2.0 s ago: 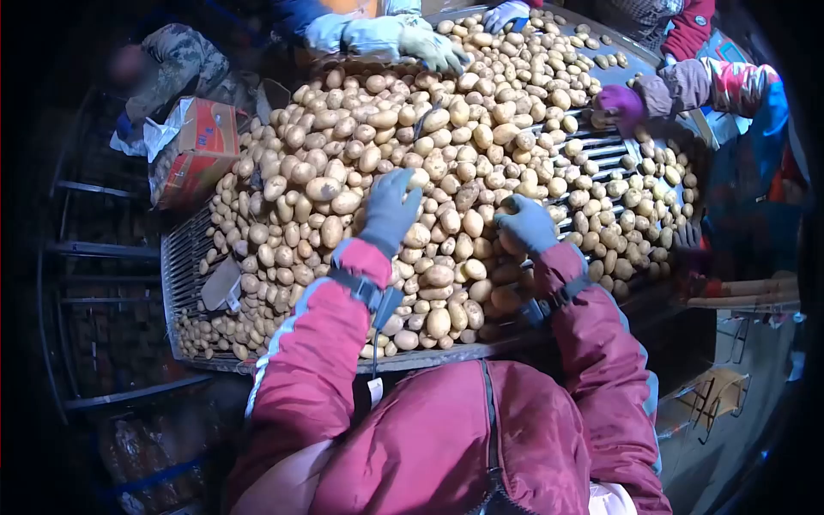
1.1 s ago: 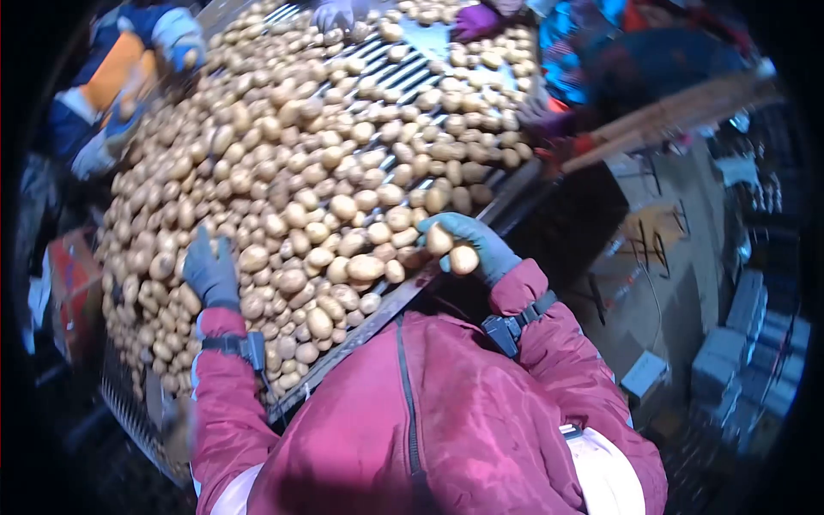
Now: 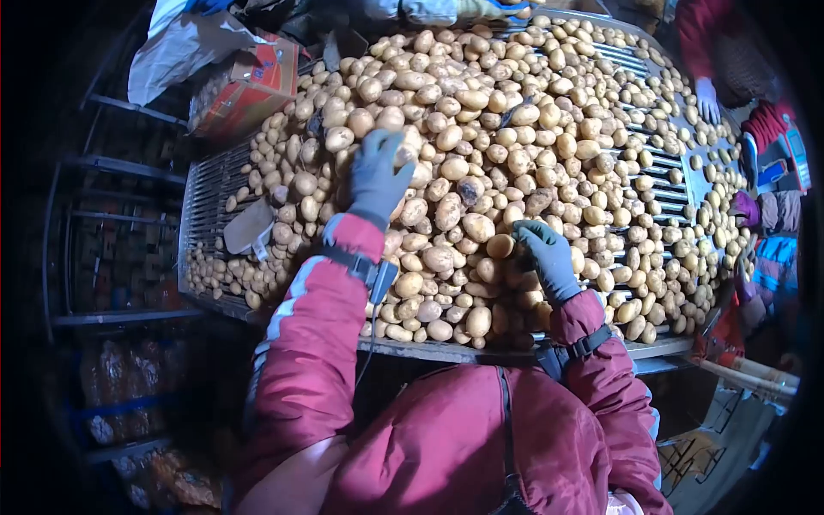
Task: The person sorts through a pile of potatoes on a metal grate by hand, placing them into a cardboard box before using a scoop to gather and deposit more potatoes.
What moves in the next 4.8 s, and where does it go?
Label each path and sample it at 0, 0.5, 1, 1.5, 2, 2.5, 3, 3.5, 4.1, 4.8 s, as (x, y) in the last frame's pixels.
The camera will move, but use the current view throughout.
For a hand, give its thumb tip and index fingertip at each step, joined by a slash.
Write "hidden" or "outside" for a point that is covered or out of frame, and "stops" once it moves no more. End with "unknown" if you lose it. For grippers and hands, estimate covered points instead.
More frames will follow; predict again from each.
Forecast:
oblong tan potato: (501, 246) (499, 254) (523, 306) (535, 333) (561, 367) (612, 429) (618, 430) (597, 420) (590, 453) hidden
large pale potato: hidden hidden (432, 217) (497, 221) (578, 331) (639, 414) hidden hidden hidden hidden
left hand: (413, 174)/(399, 145) (468, 233)/(458, 219) (438, 223)/(428, 199) (496, 228)/(505, 201) (473, 243)/(479, 218) stops
right hand: (520, 234)/(516, 229) (495, 243)/(486, 233) (508, 305)/(506, 286) (533, 298)/(519, 283) (574, 331)/(579, 319) (646, 414)/(638, 408) (645, 426)/(638, 402) (619, 415)/(617, 393) (605, 450)/(611, 437) (637, 477)/(633, 470)

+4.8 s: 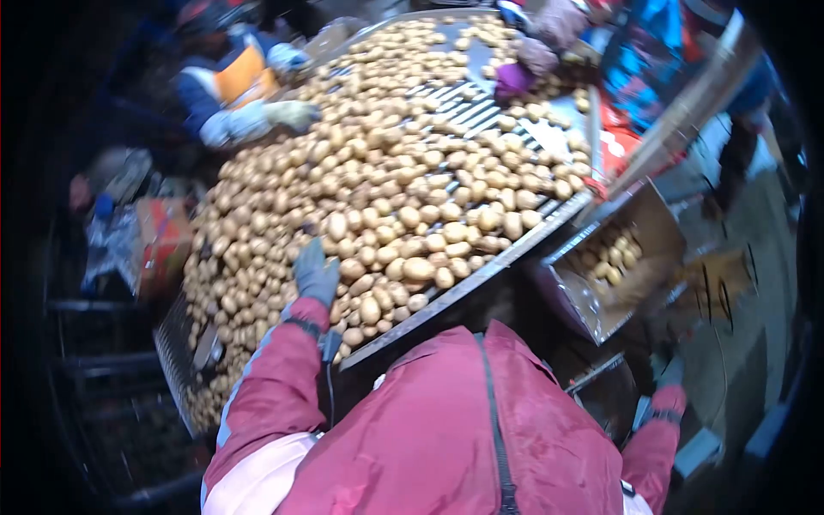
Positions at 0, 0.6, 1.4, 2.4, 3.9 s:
left hand: (333, 261)/(316, 239) (371, 264)/(354, 240) (330, 230)/(325, 219) (418, 245)/(407, 225) (403, 244)/(395, 217)
right hand: (670, 341)/(660, 340) (393, 307)/(380, 294) (421, 224)/(417, 223) (523, 270)/(511, 276) (627, 382)/(621, 376)

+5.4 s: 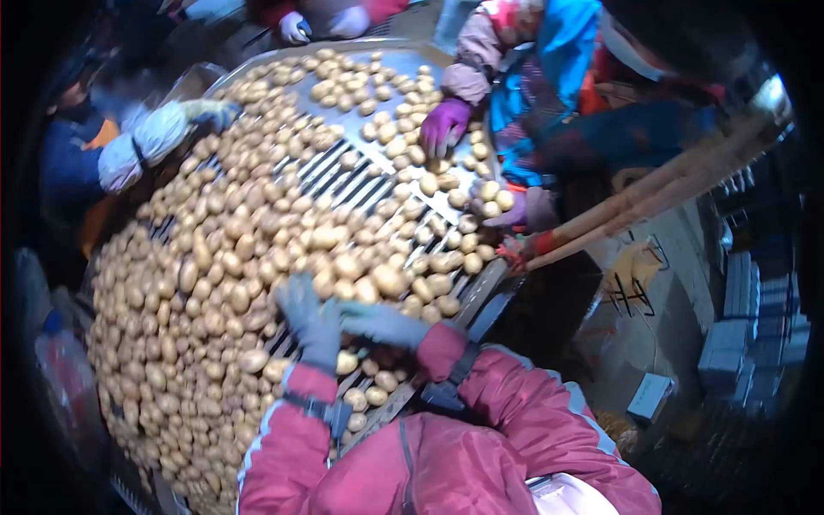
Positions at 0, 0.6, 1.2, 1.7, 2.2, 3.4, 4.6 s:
oval tan potato: hidden hidden hidden hidden (402, 273) (418, 323) (464, 388)
left hand: (332, 299)/(310, 273) (209, 299)/(189, 292) (305, 267)/(285, 240) (286, 328)/(267, 312) (274, 302)/(266, 289) (307, 440)/(301, 432) (362, 355)/(352, 348)
right hand: (347, 325)/(338, 308) (367, 314)/(357, 312) (376, 308)/(367, 305) (399, 222)/(397, 212) (399, 257)/(385, 265) (408, 302)/(400, 312) (472, 367)/(450, 366)

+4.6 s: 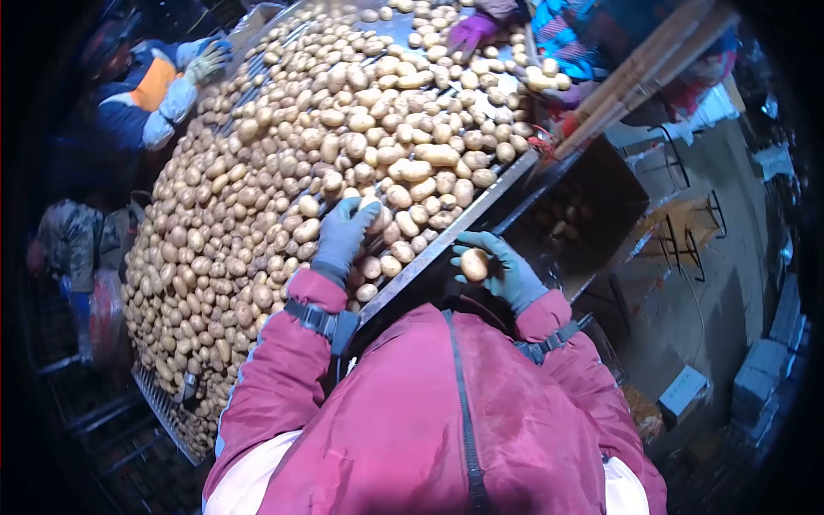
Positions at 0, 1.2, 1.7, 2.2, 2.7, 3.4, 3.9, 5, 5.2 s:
oval yellow potato: hidden hidden hidden hidden (327, 232) (384, 238) (486, 228) hidden hidden
round tan potato: hidden hidden hidden hidden hidden (407, 269) (490, 264) hidden hidden
oval pale potato: hidden hidden hidden hidden hidden (291, 269) (464, 252) hidden hidden
left hand: (379, 214)/(373, 212) (346, 242)/(341, 230) (330, 274)/(323, 257) (328, 279)/(319, 263) (284, 279)/(267, 262) (307, 273)/(294, 261) (432, 277)/(429, 245) (268, 333)/(253, 323) (271, 333)/(247, 329)
right hand: (484, 239)/(463, 239) (421, 210)/(414, 213) (388, 217)/(384, 218) (334, 248)/(354, 227) (325, 247)/(336, 224) (386, 237)/(380, 249) (504, 220)/(474, 225) (314, 324)/(312, 321) (334, 271)/(334, 272)

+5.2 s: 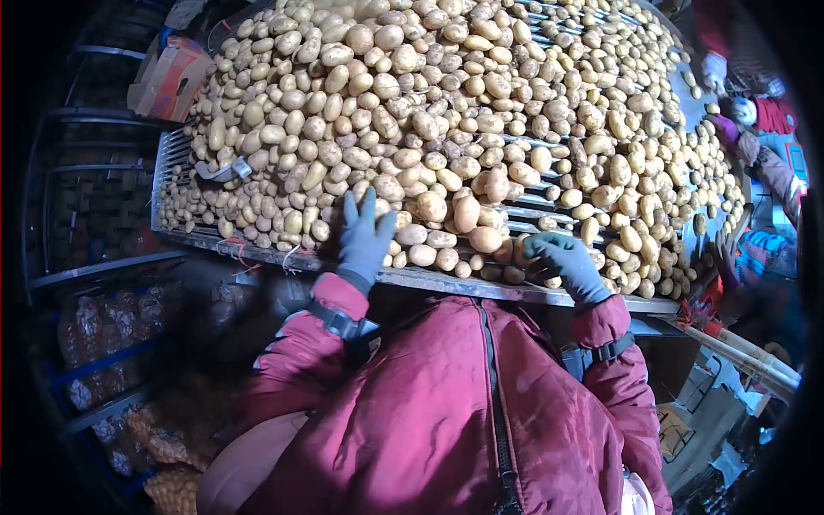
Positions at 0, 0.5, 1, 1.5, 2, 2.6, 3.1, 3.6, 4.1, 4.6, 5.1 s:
round tan potato: hidden hidden (553, 268) (570, 315) (637, 368) hidden hidden hidden hidden hidden hidden
oval yellow potato: hidden hidden (474, 188) (560, 273) (648, 346) hidden hidden hidden hidden hidden hidden
left hand: (394, 217)/(369, 188) (443, 214)/(439, 186) (462, 198)/(453, 174) (566, 293)/(563, 257) (471, 162)/(463, 137) (499, 209)/(503, 188) (443, 146)/(432, 111) (374, 109)/(361, 88) (500, 106)/(473, 79) (455, 140)/(446, 112) (403, 165)/(395, 137)
right hand: (532, 247)/(522, 242) (472, 262)/(471, 235) (547, 275)/(551, 245) (575, 281)/(554, 272) (658, 348)/(651, 338) (620, 294)/(615, 278) (541, 216)/(531, 209) (531, 166)/(517, 162) (556, 168)/(543, 162) (581, 151)/(567, 152) (499, 57)/(500, 41)

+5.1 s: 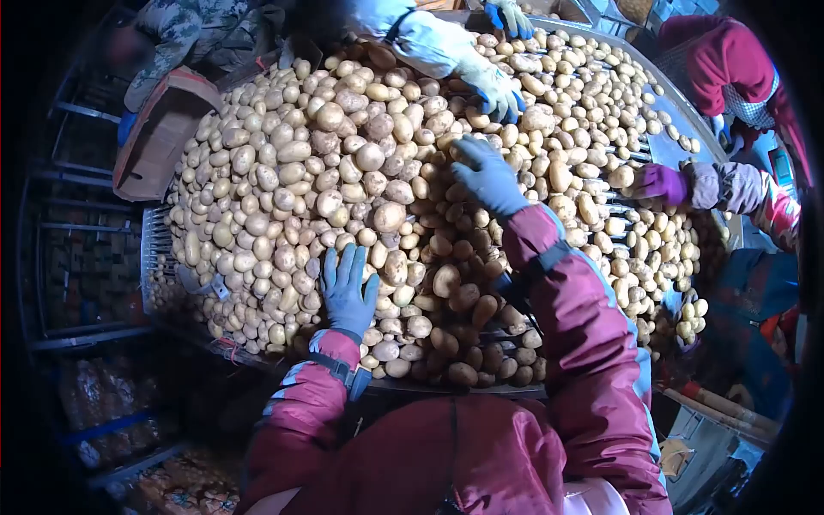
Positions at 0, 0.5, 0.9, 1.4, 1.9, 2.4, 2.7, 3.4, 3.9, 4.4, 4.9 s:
oblong tan potato: hidden hidden hidden hidden hidden hidden hidden (479, 309) (478, 335) (531, 362) (603, 417)
oval brownish potato: hidden hidden hidden hidden hidden hidden hidden (497, 348) (488, 373) (528, 395) (588, 437)
left hand: (372, 282)/(360, 255) (371, 280)/(359, 253) (372, 283)/(360, 256) (369, 283)/(359, 258) (373, 281)/(361, 253) (373, 282)/(360, 253) (373, 283)/(360, 254) (448, 329)/(451, 297) (444, 348)/(455, 317) (479, 366)/(490, 346) (512, 361)/(521, 346)
right hand: (456, 170)/(457, 146) (471, 242)/(463, 217) (365, 172)/(359, 155) (410, 212)/(417, 193) (598, 206)/(592, 198) (558, 218)/(557, 203) (546, 231)/(545, 220) (485, 330)/(484, 298) (482, 346)/(475, 328) (554, 356)/(531, 354) (615, 423)/(602, 414)

